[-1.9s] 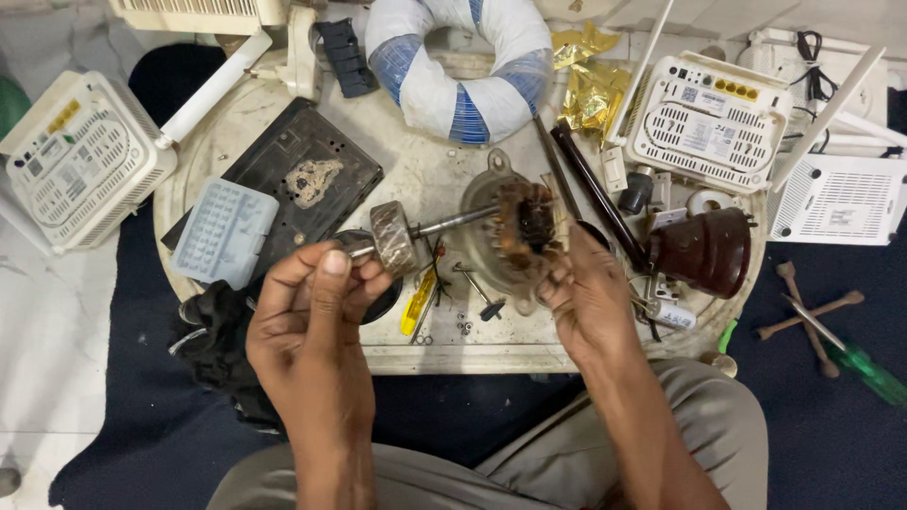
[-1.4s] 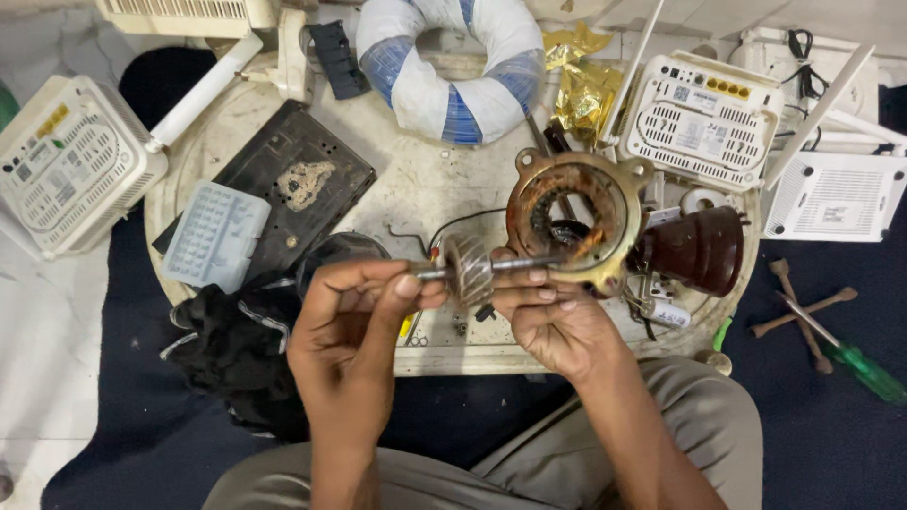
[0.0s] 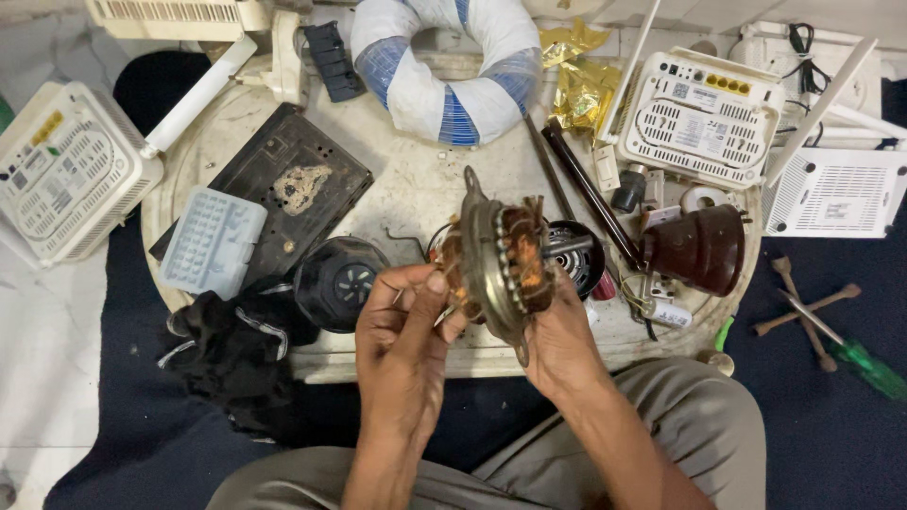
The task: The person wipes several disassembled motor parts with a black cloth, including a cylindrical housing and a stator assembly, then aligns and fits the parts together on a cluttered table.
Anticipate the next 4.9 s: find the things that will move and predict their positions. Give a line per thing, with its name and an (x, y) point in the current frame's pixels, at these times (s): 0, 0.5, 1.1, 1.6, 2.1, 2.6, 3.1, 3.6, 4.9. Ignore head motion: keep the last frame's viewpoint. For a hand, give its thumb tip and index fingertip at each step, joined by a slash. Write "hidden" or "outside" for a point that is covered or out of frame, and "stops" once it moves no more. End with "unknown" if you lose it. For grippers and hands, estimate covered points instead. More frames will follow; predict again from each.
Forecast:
motor stator with copper windings: (496, 264) (509, 270) (506, 260) (523, 253) (516, 255) (514, 250) (502, 248) (485, 243) (487, 242)
left hand: (436, 284)/(437, 276) (453, 294)/(452, 282) (458, 287)/(457, 282) (471, 281)/(466, 269) (469, 286)/(464, 272) (468, 283)/(464, 273) (457, 276)/(454, 269) (447, 271)/(434, 252) (453, 262)/(449, 238)
right hand: (519, 269)/(506, 260) (507, 277)/(500, 264) (521, 270)/(491, 266) (518, 273)/(493, 268) (518, 272)/(493, 270) (515, 270)/(494, 270) (509, 271)/(489, 262) (508, 262)/(496, 258) (493, 276)/(486, 277)

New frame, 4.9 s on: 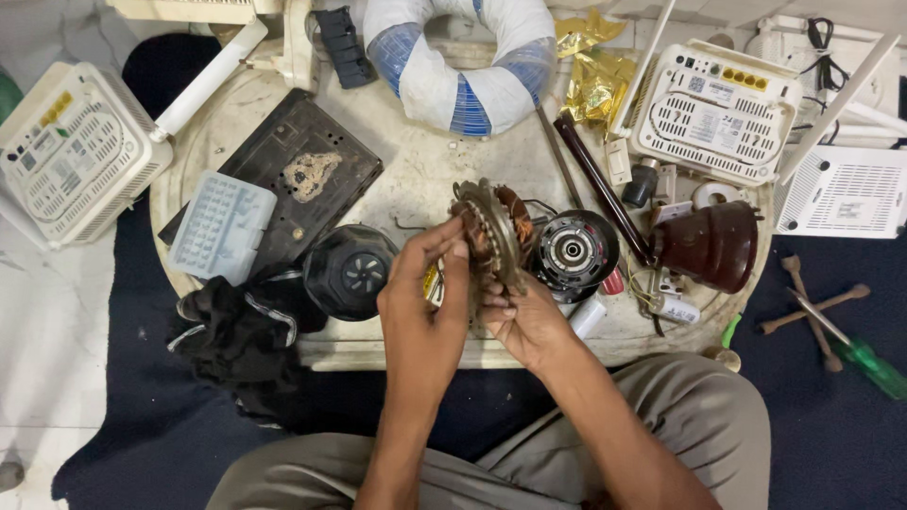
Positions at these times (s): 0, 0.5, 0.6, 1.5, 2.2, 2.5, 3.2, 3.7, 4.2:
motor stator with copper windings: (495, 232) (489, 228) (493, 221) (508, 213) stops
metal rotor with shaft: hidden (471, 238) (477, 229) (502, 217) stops
black cylindrical motor housing with bearing: (575, 251) (575, 251) (575, 251) (575, 251) (585, 249) (608, 259) (626, 324) (630, 326) (620, 297)
left hand: (459, 251)/(456, 228) (451, 243)/(459, 223) (453, 242)/(461, 224) (465, 264)/(473, 194) (520, 288)/(523, 254) (517, 276)/(522, 252) (476, 299)/(499, 300) (471, 305)/(486, 303) (459, 286)/(475, 279)
right hand: (498, 268)/(490, 269) (489, 272)/(485, 283) (488, 273)/(485, 283) (504, 256)/(480, 265) (538, 274)/(612, 202) (554, 278)/(626, 209) (540, 372)/(639, 256) (518, 366)/(638, 265) (524, 359)/(641, 234)

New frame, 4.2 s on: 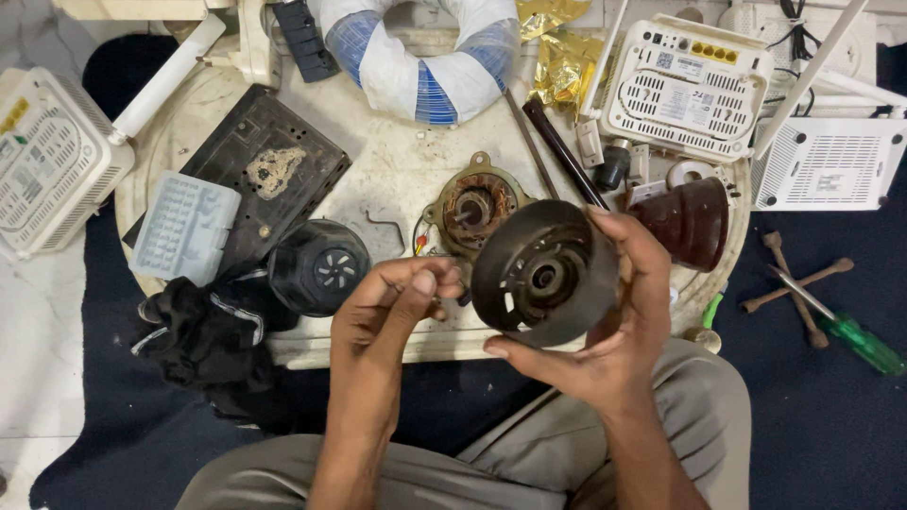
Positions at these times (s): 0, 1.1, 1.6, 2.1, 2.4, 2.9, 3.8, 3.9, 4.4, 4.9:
black cylindrical motor housing with bearing: (546, 275) (471, 291) (484, 294) (536, 292) (557, 298) (547, 311) (603, 312) (608, 324) (557, 336) (509, 304)
black cloth: (210, 347) (189, 346) (247, 311) (391, 295) (427, 315) (435, 312) (463, 307) (457, 301) (442, 296) (451, 313)
glossy black vented motor cover: (319, 266) (319, 266) (338, 261) (336, 250) stops
left hand: (426, 278)/(445, 270) (245, 309)/(216, 299) (296, 298)/(279, 288) (529, 372)/(516, 318) (548, 383)/(549, 343) (539, 389)/(539, 349) (486, 354)/(480, 292) (480, 347)/(481, 298) (491, 390)/(499, 341) (531, 365)/(519, 340)
right hand: (492, 349)/(602, 217) (568, 237)/(462, 233) (583, 227)/(463, 245) (657, 275)/(509, 252) (678, 293)/(515, 257) (655, 316)/(503, 270) (746, 326)/(566, 238) (743, 358)/(569, 274) (646, 387)/(522, 260) (577, 342)/(491, 239)

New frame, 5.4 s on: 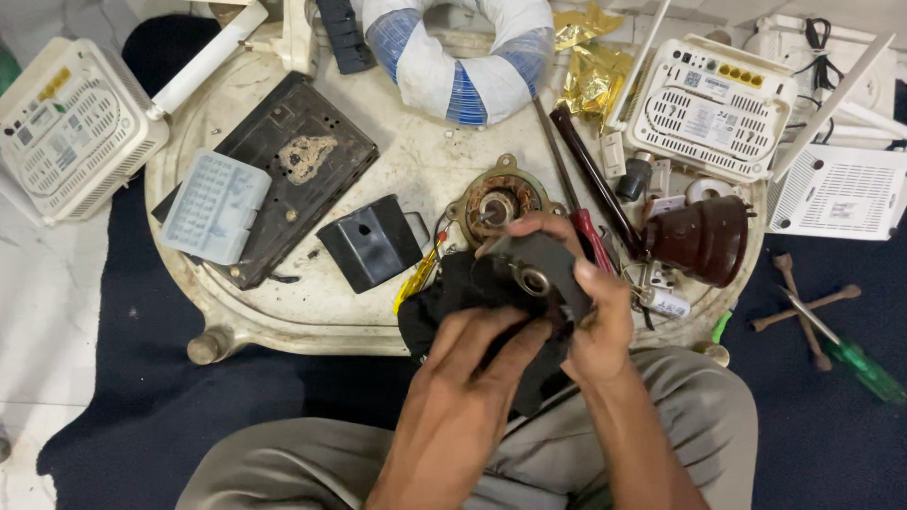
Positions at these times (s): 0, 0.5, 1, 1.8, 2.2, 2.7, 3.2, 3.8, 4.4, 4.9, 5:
black cylindrical motor housing with bearing: (540, 282) (497, 284) (538, 265) (535, 278) (505, 282) (586, 267) (631, 242) (592, 275) (574, 293) (522, 283) (542, 277)
black cloth: (468, 312) (512, 382) (469, 302) (471, 314) (512, 360) (502, 361) (514, 356) (501, 322) (474, 322) (524, 372) (468, 330)
left hand: (517, 372)/(546, 319) (502, 328)/(503, 301) (522, 362)/(536, 310) (519, 364)/(536, 319) (513, 324)/(520, 294) (473, 346)/(489, 334) (498, 354)/(508, 314) (489, 345)/(463, 314) (536, 378)/(551, 322) (531, 357)/(537, 313) (527, 365)/(548, 323)
right hand: (588, 266)/(518, 230) (544, 299)/(501, 262) (641, 251)/(542, 197) (595, 234)/(527, 232) (559, 257)/(506, 249) (665, 220)/(598, 204) (717, 202)/(651, 190) (682, 230)/(601, 220) (666, 283)/(594, 271) (572, 287)/(527, 261) (609, 263)/(554, 246)

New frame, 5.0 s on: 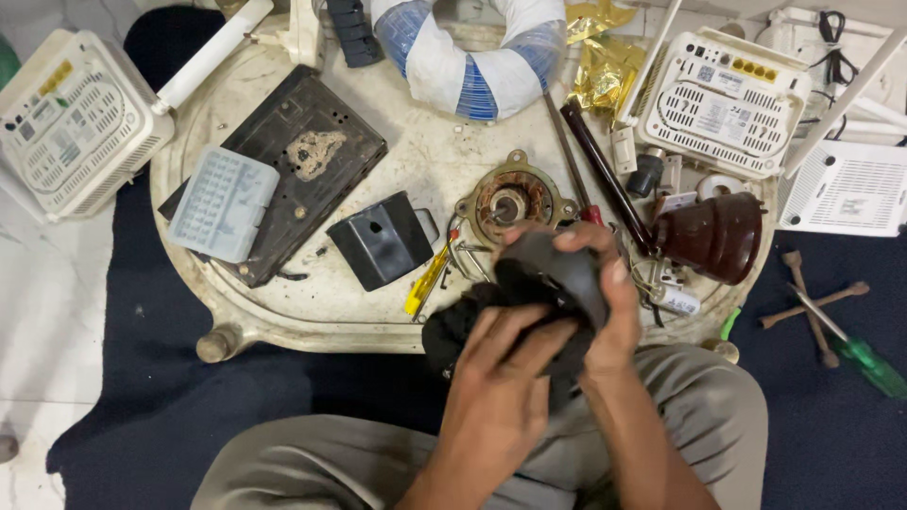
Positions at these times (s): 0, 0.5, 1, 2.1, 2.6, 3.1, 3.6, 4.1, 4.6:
black cylindrical motor housing with bearing: (551, 280) (521, 290) (526, 301) (532, 287) (541, 287) (560, 289) (547, 287) (542, 286) (583, 276)
black cloth: (475, 333) (525, 378) (470, 330) (462, 318) (466, 324) (515, 309) (506, 309) (490, 314) (501, 320)
left hand: (535, 368)/(556, 326) (519, 353)/(531, 319) (536, 371)/(552, 324) (522, 330)/(535, 275) (543, 340)/(556, 292) (514, 352)/(493, 283) (518, 343)/(523, 284) (538, 335)/(541, 285) (473, 346)/(465, 294)
right hand: (619, 266)/(563, 249) (555, 305)/(525, 272) (550, 277)/(512, 246) (568, 243)/(524, 239) (580, 241)/(537, 240) (599, 242)/(553, 236) (590, 260)/(551, 248) (584, 259)/(543, 250) (640, 240)/(590, 224)

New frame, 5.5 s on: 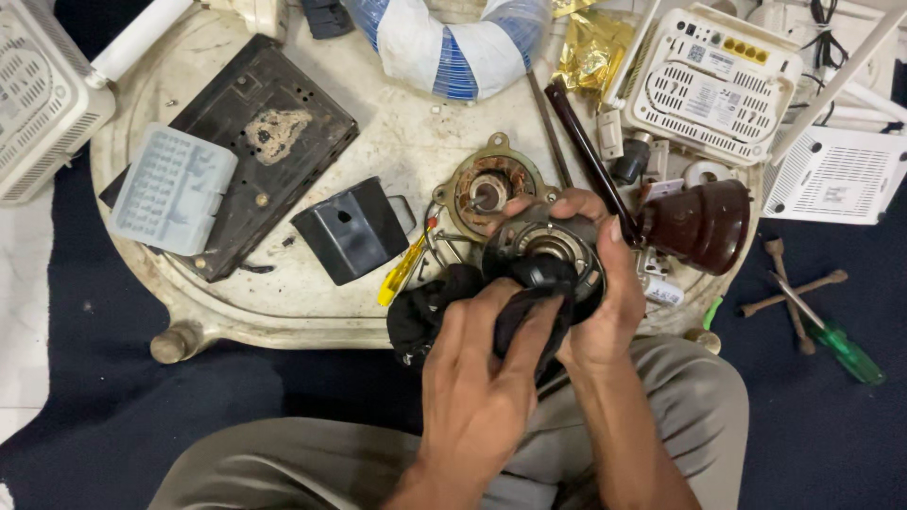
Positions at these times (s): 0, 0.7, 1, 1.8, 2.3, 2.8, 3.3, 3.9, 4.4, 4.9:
black cylindrical motor housing with bearing: (546, 261) (550, 273) (540, 275) (551, 274) (558, 270) (569, 263) (563, 262) (563, 265) (538, 266) (525, 267)
black cloth: (468, 312) (472, 307) (452, 304) (463, 305) (471, 305) (482, 306) (462, 293) (498, 305) (447, 300) (460, 303)
left hand: (531, 341)/(549, 290) (491, 345)/(509, 276) (530, 323)/(540, 268) (513, 341)/(520, 275) (517, 347)/(527, 283) (526, 334)/(530, 268) (542, 336)/(561, 273) (533, 333)/(539, 279) (528, 325)/(519, 284) (529, 336)/(523, 312)
right hand: (618, 223)/(560, 218) (605, 227)/(558, 221) (600, 237)/(549, 235) (602, 248)/(555, 237) (614, 246)/(573, 231) (631, 249)/(588, 223) (637, 236)/(589, 218) (623, 224)/(578, 207) (573, 246)/(550, 218) (550, 267)/(530, 233)

